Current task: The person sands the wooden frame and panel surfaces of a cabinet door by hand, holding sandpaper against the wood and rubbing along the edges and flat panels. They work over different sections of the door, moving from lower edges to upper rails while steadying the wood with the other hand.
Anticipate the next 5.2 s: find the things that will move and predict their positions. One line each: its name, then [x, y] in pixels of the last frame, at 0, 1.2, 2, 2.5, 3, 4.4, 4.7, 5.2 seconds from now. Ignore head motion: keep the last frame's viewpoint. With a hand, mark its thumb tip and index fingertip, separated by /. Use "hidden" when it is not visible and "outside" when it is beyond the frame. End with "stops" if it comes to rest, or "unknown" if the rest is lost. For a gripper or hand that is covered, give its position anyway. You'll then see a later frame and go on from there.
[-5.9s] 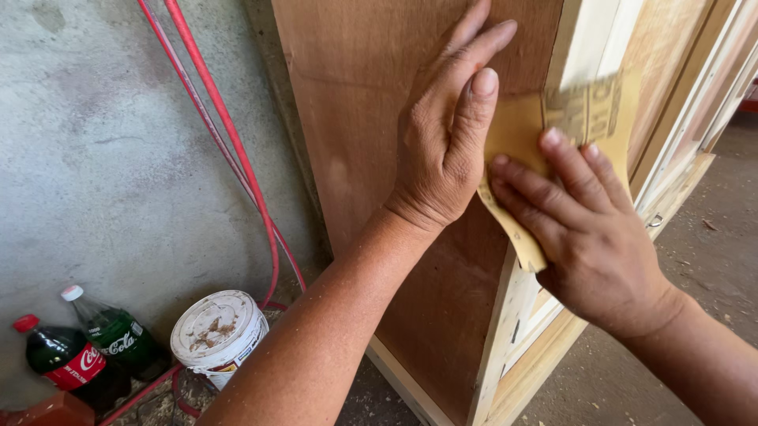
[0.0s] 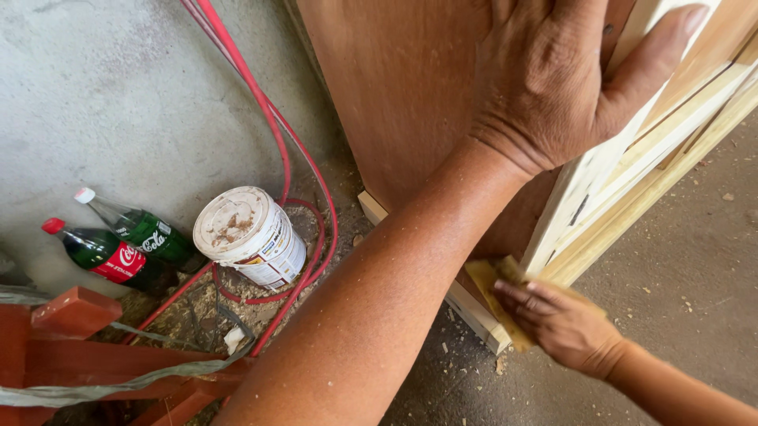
yellow and black sandpaper sheet: [512, 298] outside [572, 195] [607, 131] [638, 111] [654, 40] outside outside
left hand: [683, 35]/outside outside outside unknown
right hand: [528, 321]/[493, 295] [588, 165]/[642, 71] [553, 227]/[575, 157] [597, 158]/[631, 84] [619, 134]/[668, 55] [618, 99]/[653, 16] outside outside

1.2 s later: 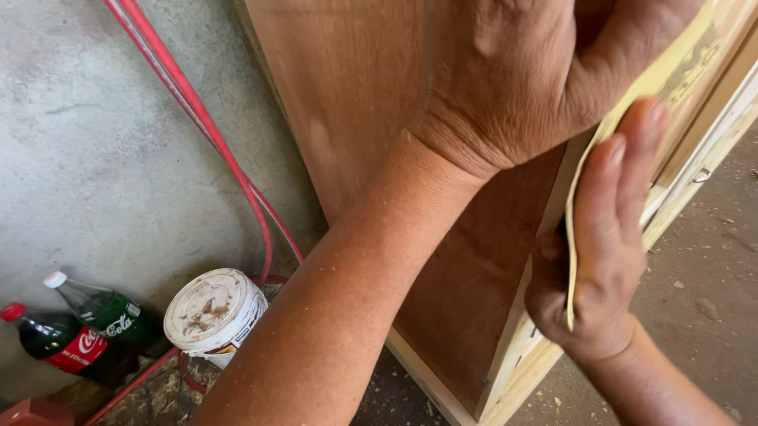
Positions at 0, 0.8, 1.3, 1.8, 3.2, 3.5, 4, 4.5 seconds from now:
yellow and black sandpaper sheet: [598, 148] [539, 299] [561, 245] [584, 230] [588, 181] outside outside outside
left hand: [667, 19]/outside outside outside outside outside outside unknown
right hand: [550, 272]/[583, 201] [525, 329]/[537, 265] [556, 266]/[576, 211] [572, 247]/[600, 189] [567, 221]/[584, 167] [645, 97]/outside [703, 29]/outside outside

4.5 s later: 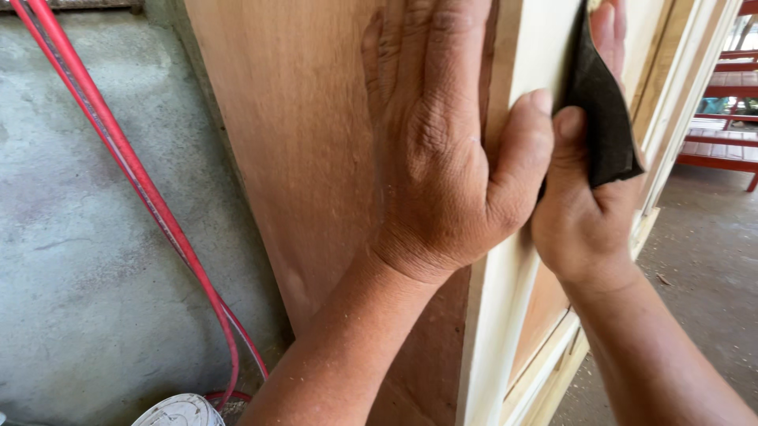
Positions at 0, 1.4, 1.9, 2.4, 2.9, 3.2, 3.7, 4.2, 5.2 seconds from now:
yellow and black sandpaper sheet: [599, 106] [605, 9] outside [582, 39] [579, 83] [521, 277] [518, 311] [504, 327] [502, 320]
left hand: [534, 76]/outside [549, 19]/outside [494, 17]/outside [460, 21]/outside [460, 30]/outside [462, 17]/outside [464, 21]/outside [502, 13]/outside [515, 1]/outside
right hand: [563, 150]/[587, 82] [565, 75]/outside [578, 59]/outside [558, 106]/[564, 18] [551, 159]/[557, 88] [503, 304]/[509, 249] [509, 317]/[511, 273] [491, 345]/[490, 301] [488, 344]/[490, 300]

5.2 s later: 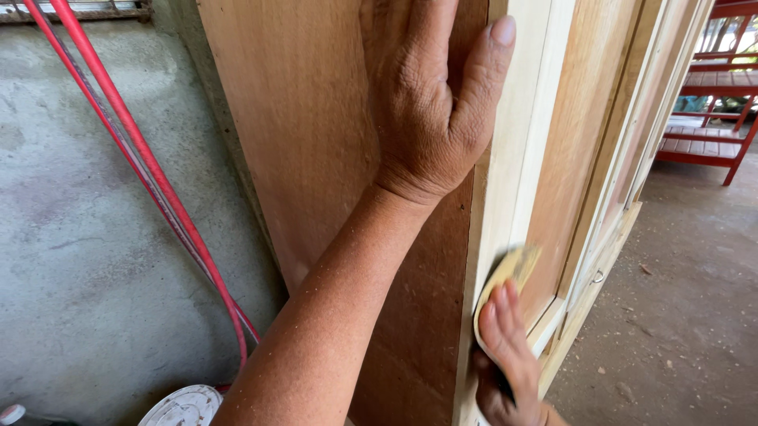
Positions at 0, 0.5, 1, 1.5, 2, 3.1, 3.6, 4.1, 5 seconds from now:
yellow and black sandpaper sheet: [495, 302] [484, 278] [470, 317] [469, 308] [461, 334] [468, 278] [491, 269] [539, 62] hidden
left hand: [501, 22]/outside [448, 20]/outside outside outside [528, 24]/outside [526, 21]/[508, 24] unknown
right hand: [482, 325]/[484, 284] [460, 300]/[444, 260] [462, 334]/[421, 299] [464, 328]/[425, 306] [447, 351]/[417, 320] [486, 331]/[435, 299] [487, 329]/[444, 302] [513, 133]/[446, 94] unknown

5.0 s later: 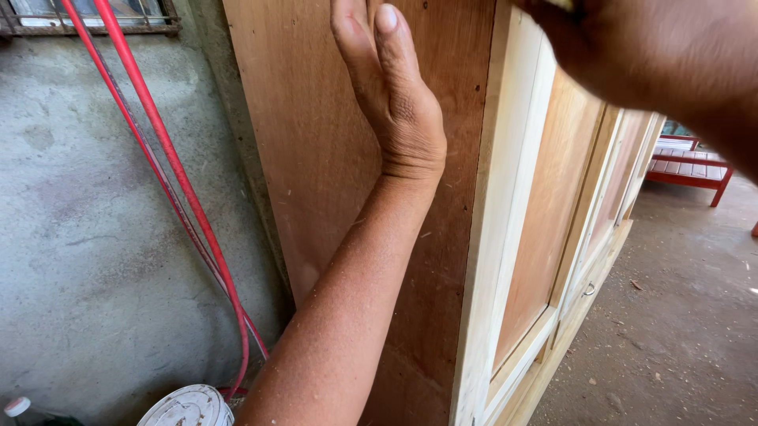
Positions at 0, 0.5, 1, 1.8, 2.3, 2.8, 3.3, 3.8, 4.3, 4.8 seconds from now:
yellow and black sandpaper sheet: hidden hidden [540, 19] [577, 8] [550, 55] [552, 62] [549, 89] [574, 78] [604, 22] outside
left hand: [382, 22]/outside [415, 41]/outside [421, 41]/outside [491, 56]/outside [479, 31]/outside [468, 39]/outside [510, 52]/outside [517, 48]/outside [519, 47]/outside [518, 57]/outside

